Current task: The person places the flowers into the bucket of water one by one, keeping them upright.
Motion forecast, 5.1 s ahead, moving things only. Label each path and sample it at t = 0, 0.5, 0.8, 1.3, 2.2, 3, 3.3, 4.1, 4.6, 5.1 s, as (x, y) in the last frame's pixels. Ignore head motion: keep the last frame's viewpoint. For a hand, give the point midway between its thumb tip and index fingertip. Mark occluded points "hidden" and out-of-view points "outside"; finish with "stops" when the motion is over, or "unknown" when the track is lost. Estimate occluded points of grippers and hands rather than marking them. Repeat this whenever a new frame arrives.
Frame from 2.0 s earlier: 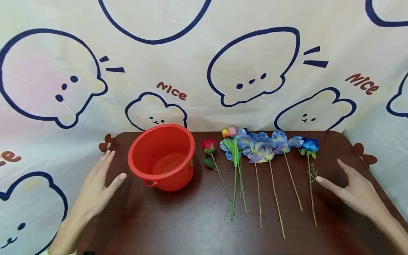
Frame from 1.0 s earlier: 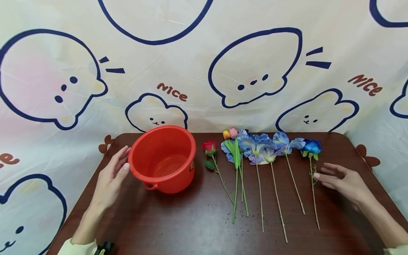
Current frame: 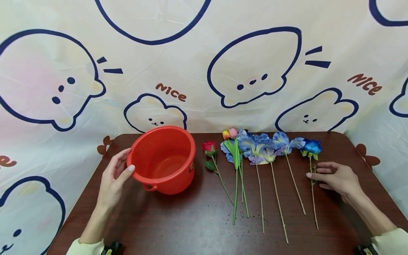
blue rose: (312, 174) (317, 175) (317, 175) (322, 161) (283, 139) (250, 122) (237, 117) (205, 99) (180, 98) (169, 107)
right hand: (309, 168) (310, 170) (308, 169) (316, 157) (279, 137) (245, 123) (233, 117) (200, 101) (176, 99) (164, 106)

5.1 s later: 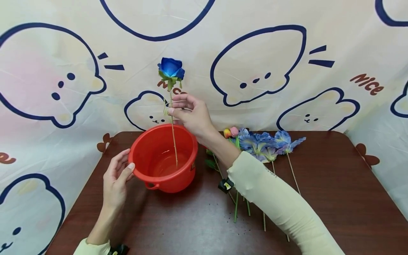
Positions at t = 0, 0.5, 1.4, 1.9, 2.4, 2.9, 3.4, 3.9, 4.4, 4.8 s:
blue rose: (171, 105) (162, 122) (154, 132) (154, 136) stops
right hand: (166, 104) (157, 122) (150, 136) (151, 139) (150, 140) (151, 137) (165, 128) (206, 123) (237, 130) (246, 137)

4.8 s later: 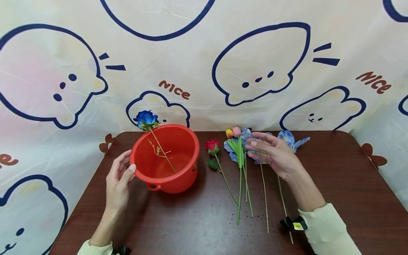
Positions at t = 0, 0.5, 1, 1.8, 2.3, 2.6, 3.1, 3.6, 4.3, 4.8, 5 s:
pink tulip with green leaves: (241, 169) (241, 169) (241, 169) (241, 169) (238, 168) (240, 167) (241, 168) (240, 164) (240, 160) (226, 151) (221, 143)
right hand: (248, 138) (246, 148) (243, 155) (241, 159) (239, 158) (238, 158) (238, 157) (237, 155) (237, 151) (226, 142) (218, 134)

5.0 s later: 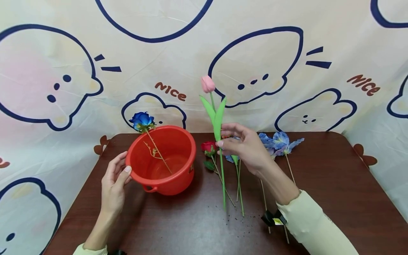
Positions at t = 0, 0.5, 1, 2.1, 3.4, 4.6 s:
pink tulip with green leaves: (219, 140) (197, 118) (183, 105) (171, 113) (159, 128) (160, 136)
right hand: (214, 135) (194, 115) (179, 103) (168, 114) (156, 131) (155, 134)

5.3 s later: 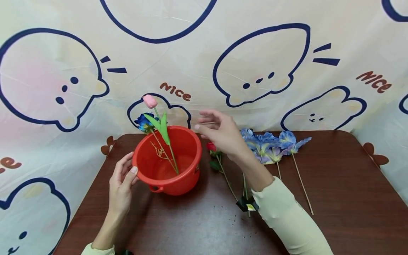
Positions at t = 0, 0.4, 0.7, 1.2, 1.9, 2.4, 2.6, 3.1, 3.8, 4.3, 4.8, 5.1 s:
red rose: (222, 169) (222, 169) (222, 169) (222, 169) (222, 169) (222, 169) (222, 170) (223, 171) (221, 162) (220, 156) (219, 149) (215, 140)
right hand: (193, 119) (217, 126) (226, 134) (224, 145) (220, 154) (218, 162) (218, 163) (217, 165) (216, 157) (216, 152) (215, 143) (210, 134)

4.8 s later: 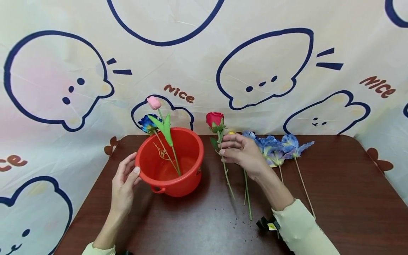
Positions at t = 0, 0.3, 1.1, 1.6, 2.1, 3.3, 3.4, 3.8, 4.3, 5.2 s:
red rose: (222, 150) (217, 142) (209, 129) (202, 117) (190, 110) (179, 126) (179, 125) (179, 130) (175, 129) (175, 132)
right hand: (217, 145) (213, 136) (203, 123) (197, 113) (186, 108) (174, 119) (174, 120) (173, 124) (170, 123) (169, 125)

